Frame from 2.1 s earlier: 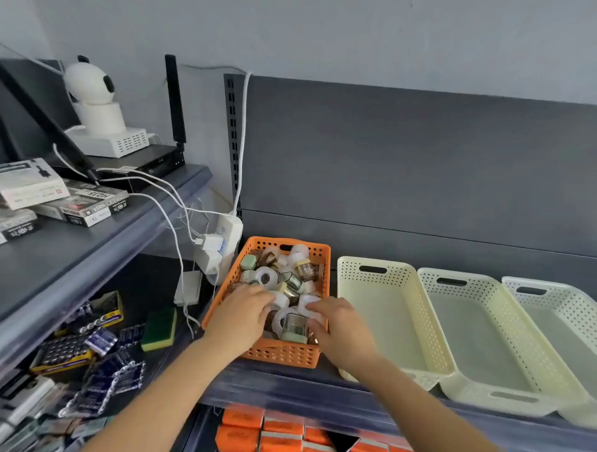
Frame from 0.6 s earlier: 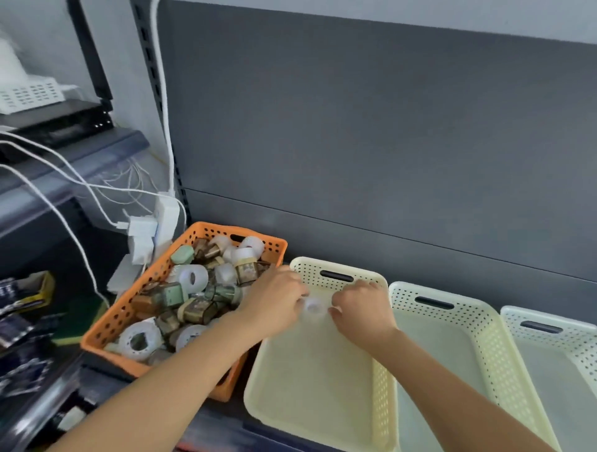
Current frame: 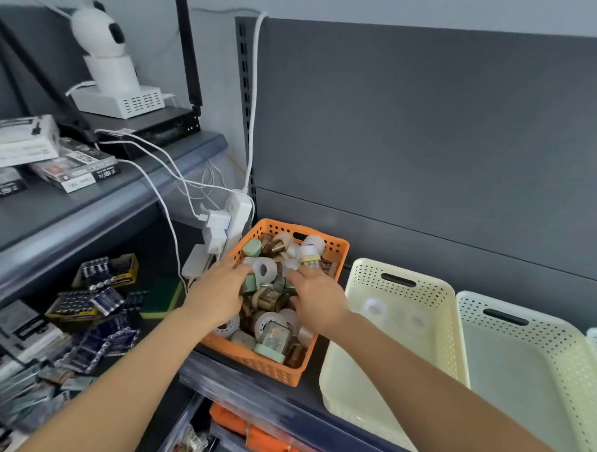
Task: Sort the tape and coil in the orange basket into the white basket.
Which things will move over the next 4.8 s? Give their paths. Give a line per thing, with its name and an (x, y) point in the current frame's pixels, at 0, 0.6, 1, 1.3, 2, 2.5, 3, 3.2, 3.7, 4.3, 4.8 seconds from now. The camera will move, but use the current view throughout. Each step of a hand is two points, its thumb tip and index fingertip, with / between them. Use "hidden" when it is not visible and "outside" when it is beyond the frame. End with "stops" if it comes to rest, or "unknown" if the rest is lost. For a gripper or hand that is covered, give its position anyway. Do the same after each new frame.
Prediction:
green pencil sharpener: (248, 282) (344, 269) (503, 336) (504, 353) (482, 352) stops
green pencil sharpener: (287, 286) (375, 273) (527, 345) (518, 349) (509, 352) stops
yellow-brown pencil sharpener: hidden hidden hidden hidden hidden hidden hidden hidden (273, 278) (506, 357) (490, 393)
green pencil sharpener: (273, 341) (273, 341) (273, 341) (273, 341) (269, 340) (266, 340) (279, 324) (286, 320) (326, 308) (527, 367) (539, 391)
left hand: (239, 292)/(254, 268) (342, 279)/(351, 250) (502, 340)/(496, 324) (482, 343)/(486, 334) (372, 309)/(362, 309) (237, 317)/(247, 301) (247, 308)/(246, 304) (241, 299)/(248, 299) (278, 293)/(279, 268) (506, 367)/(502, 344) (478, 374)/(481, 349)
right hand: (293, 296)/(286, 267) (372, 279)/(378, 266) (524, 352)/(532, 343) (544, 368)/(534, 351) (392, 317)/(385, 300) (260, 350)/(273, 324) (275, 336)/(275, 296) (282, 332)/(285, 297) (322, 320)/(328, 280) (525, 378)/(526, 353) (513, 376)/(502, 360)

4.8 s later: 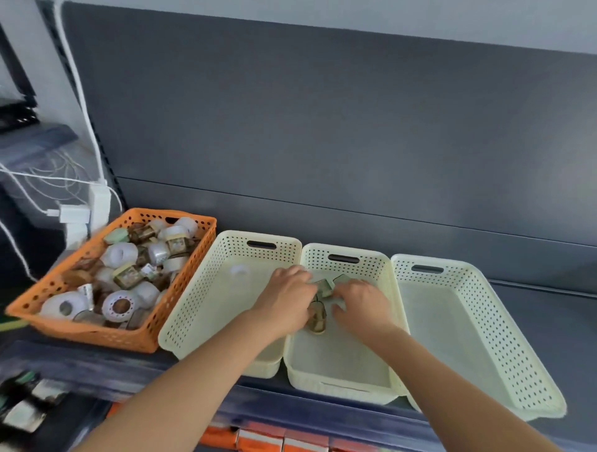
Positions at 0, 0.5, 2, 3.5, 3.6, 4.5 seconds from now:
green pencil sharpener: (354, 307) (366, 323) stops
clear tape roll: (65, 307) hidden (232, 311) hidden hidden (227, 308)
brown pencil sharpener: hidden hidden hidden (114, 292) (122, 276) (330, 310)
brown pencil sharpener: hidden hidden hidden (132, 302) (140, 283) (353, 312)
left hand: (309, 304)/(315, 285) (132, 285)/(140, 281) (235, 304)/(236, 298) (115, 263)/(121, 275) (121, 253)/(124, 259) (337, 302)/(332, 287)
right hand: (334, 300)/(331, 290) (165, 295)/(165, 287) (261, 301)/(272, 299) (124, 286)/(133, 292) (134, 272)/(138, 273) (348, 318)/(350, 306)

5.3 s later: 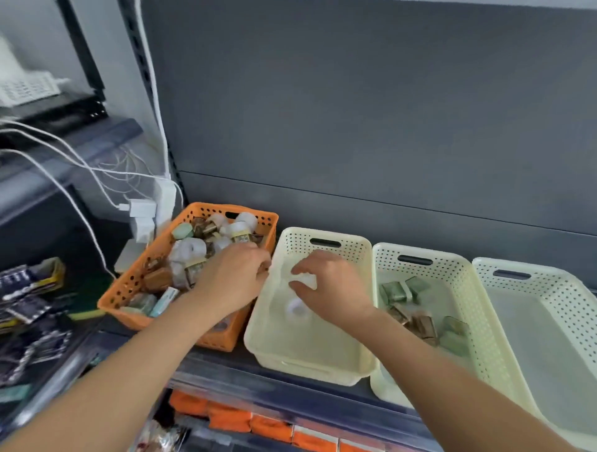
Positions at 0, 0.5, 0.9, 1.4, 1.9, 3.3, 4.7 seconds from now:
clear tape roll: hidden hidden hidden (220, 285) hidden (290, 279) (290, 279)
clear tape roll: hidden hidden (221, 285) (261, 261) (317, 288) (309, 286) (309, 286)
brown pencil sharpener: hidden hidden hidden hidden hidden (176, 265) (408, 294)
brown pencil sharpener: hidden hidden hidden hidden hidden (194, 278) (432, 302)
left hand: (268, 267)/(270, 266) (165, 304)/(183, 294) (213, 281)/(223, 271) (227, 264)/(230, 272) (286, 276)/(301, 267) (179, 270)/(186, 247) (405, 298)/(407, 277)
right hand: (292, 281)/(291, 272) (222, 312)/(207, 313) (219, 279)/(219, 273) (260, 254)/(263, 251) (325, 281)/(331, 268) (201, 287)/(198, 259) (438, 299)/(429, 288)

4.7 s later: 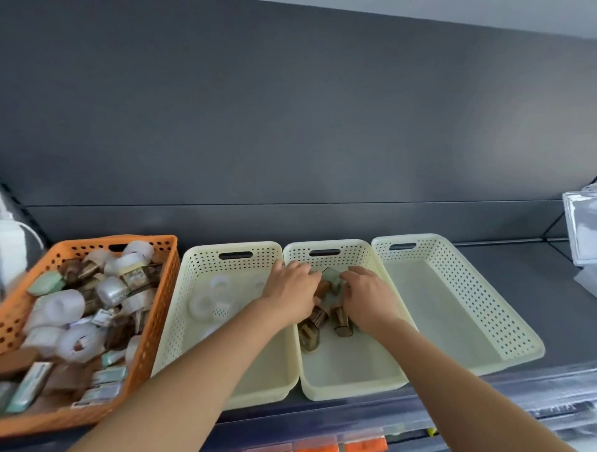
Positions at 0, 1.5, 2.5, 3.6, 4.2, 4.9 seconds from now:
brown pencil sharpener: (322, 289) (308, 286) stops
purple-sleeved erasers: (99, 394) hidden (78, 350) (125, 296) (222, 262) (437, 264)
teal-sleeved erasers: hidden hidden (49, 331) (120, 390) (181, 287) (418, 260)
left hand: (321, 293)/(320, 271) (26, 385)/(34, 373) (64, 335)/(57, 342) (107, 399)/(130, 381) (182, 294)/(186, 285) (415, 263)/(412, 250)
right hand: (349, 285)/(341, 276) (115, 370)/(111, 378) (68, 360)/(80, 346) (110, 302)/(117, 291) (210, 263)/(221, 268) (433, 268)/(434, 265)

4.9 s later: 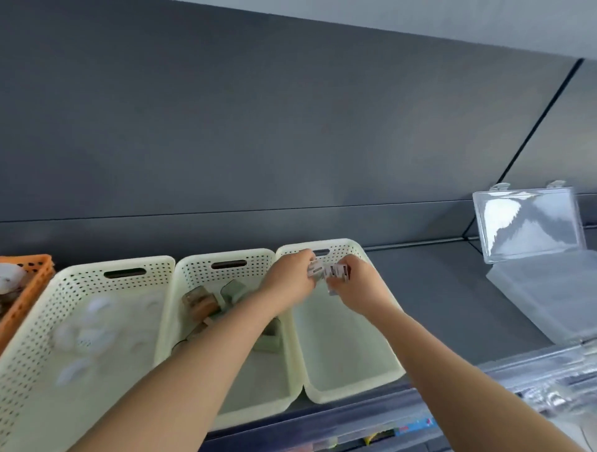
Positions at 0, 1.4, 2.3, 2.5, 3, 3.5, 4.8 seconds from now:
teal-sleeved erasers: (316, 269) (306, 287) stops
clear tape roll: hidden hidden outside outside (26, 305) (80, 339) (60, 349)
clear tape roll: hidden hidden hidden outside (83, 280) (119, 320) (137, 313)
left hand: (314, 272)/(314, 259) outside outside outside (11, 309)/(21, 310) (78, 353)/(68, 348) outside
right hand: (333, 277)/(335, 273) (44, 337)/(44, 310) outside outside (72, 290)/(65, 268) (103, 320)/(104, 306) outside

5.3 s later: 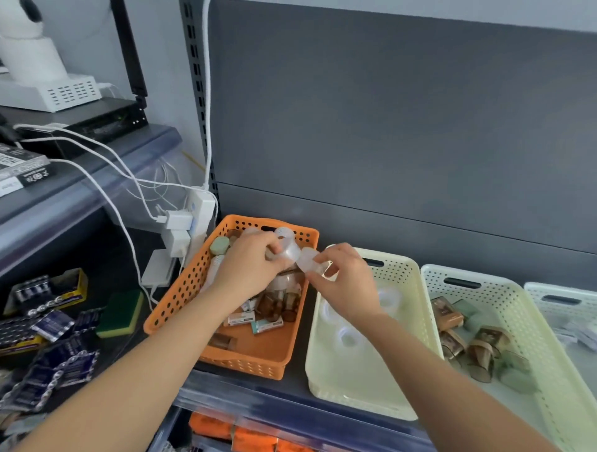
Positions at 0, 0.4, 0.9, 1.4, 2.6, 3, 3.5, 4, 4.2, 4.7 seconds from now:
clear tape roll: (287, 250) (347, 339) (331, 340) (331, 340) (331, 340) (331, 340) (331, 340) (331, 340) hidden hidden
clear tape roll: (311, 261) (362, 344) (369, 356) (369, 356) (369, 356) (369, 356) (369, 356) (369, 356) hidden hidden
brown pencil sharpener: (221, 342) (221, 342) (221, 340) (221, 339) (353, 282) (486, 339) (494, 390) hidden hidden hidden
brown pencil sharpener: (271, 305) (271, 305) hidden hidden (380, 263) (508, 347) (516, 422) hidden hidden hidden
left hand: (289, 256)/(282, 256) (353, 353)/(341, 338) (341, 328)/(332, 326) (231, 339)/(228, 328) (351, 281)/(357, 272) (490, 352)/(494, 324) (503, 409)/(484, 362) (351, 311)/(351, 299) (255, 310)/(261, 298) (184, 320)/(192, 316)
right hand: (306, 271)/(312, 263) (362, 355)/(368, 349) (331, 330)/(350, 327) (251, 325)/(247, 307) (372, 275)/(370, 253) (515, 344)/(504, 317) (494, 399)/(483, 383) (379, 323)/(374, 314) (297, 326)/(291, 316) (218, 335)/(204, 334)

